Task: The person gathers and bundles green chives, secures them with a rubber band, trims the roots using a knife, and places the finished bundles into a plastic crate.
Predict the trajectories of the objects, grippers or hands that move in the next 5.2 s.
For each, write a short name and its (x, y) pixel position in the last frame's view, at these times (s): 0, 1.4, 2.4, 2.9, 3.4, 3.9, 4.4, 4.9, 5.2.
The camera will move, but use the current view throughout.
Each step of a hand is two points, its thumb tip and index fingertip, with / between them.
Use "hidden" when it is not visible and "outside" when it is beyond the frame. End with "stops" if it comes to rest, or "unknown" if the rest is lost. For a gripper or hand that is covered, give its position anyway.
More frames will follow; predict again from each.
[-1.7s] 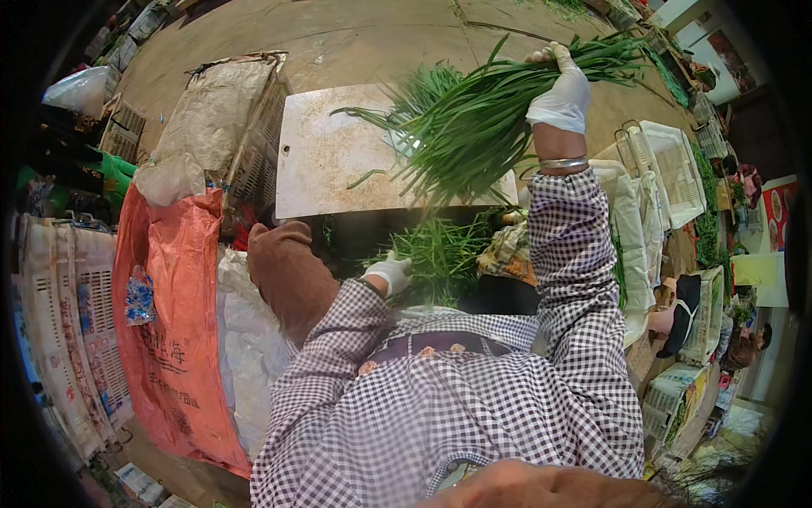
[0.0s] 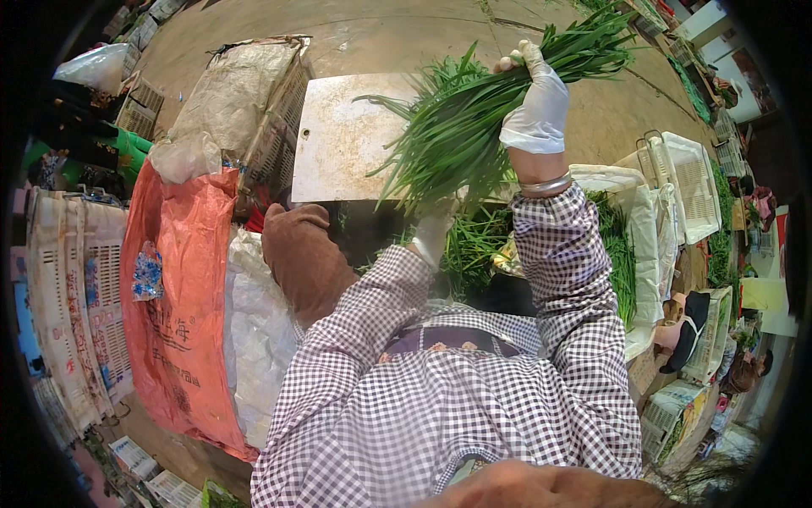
bunch of green chives: (488, 108) (403, 134) (283, 208) (273, 219) (268, 231) stops
left hand: (451, 212)/(457, 199) (409, 129)/(395, 105) (210, 172)/(221, 183) (193, 193)/(204, 202) (197, 206)/(206, 210) (199, 211)/(205, 222) (203, 207)/(209, 218) (204, 210)/(209, 219) (214, 206)/(221, 204)
right hand: (532, 48)/(530, 54) (363, 125)/(374, 84) (432, 247)/(432, 244) (401, 230)/(394, 220) (367, 242)/(365, 234) (373, 253)/(366, 240) (452, 272)/(452, 265) (399, 273)/(401, 271) (425, 262)/(426, 256)

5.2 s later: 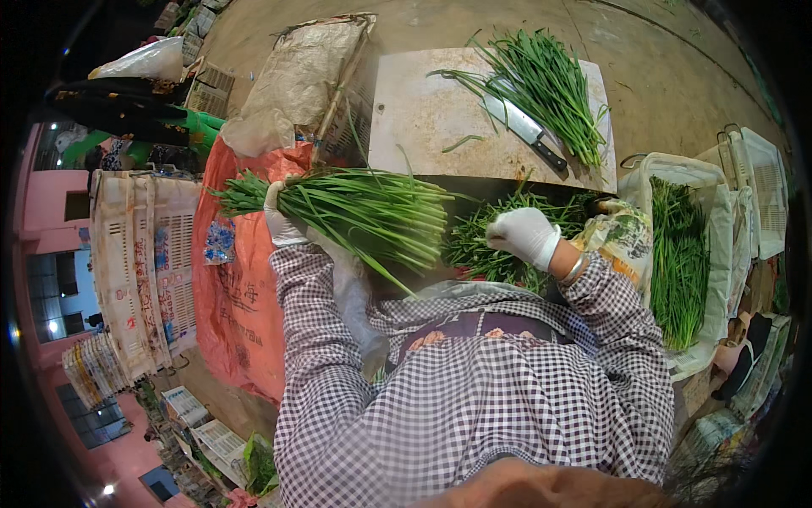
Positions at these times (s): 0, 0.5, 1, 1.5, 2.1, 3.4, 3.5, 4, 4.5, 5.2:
left hand: (279, 184)/(286, 183) (259, 211)/(265, 200) (270, 202)/(277, 195) (272, 201)/(278, 194) (276, 200)/(284, 192) (277, 201)/(287, 195) (279, 195)/(290, 189) (278, 198)/(291, 191) (276, 206)/(283, 200) (275, 205)/(281, 200)
right hand: (494, 244)/(495, 238) (418, 255)/(407, 223) (466, 222)/(476, 229) (408, 222)/(412, 224) (485, 232)/(489, 229) (458, 249)/(462, 219) (432, 254)/(432, 227) (468, 222)/(468, 210) (476, 248)/(472, 244) (431, 248)/(435, 246)

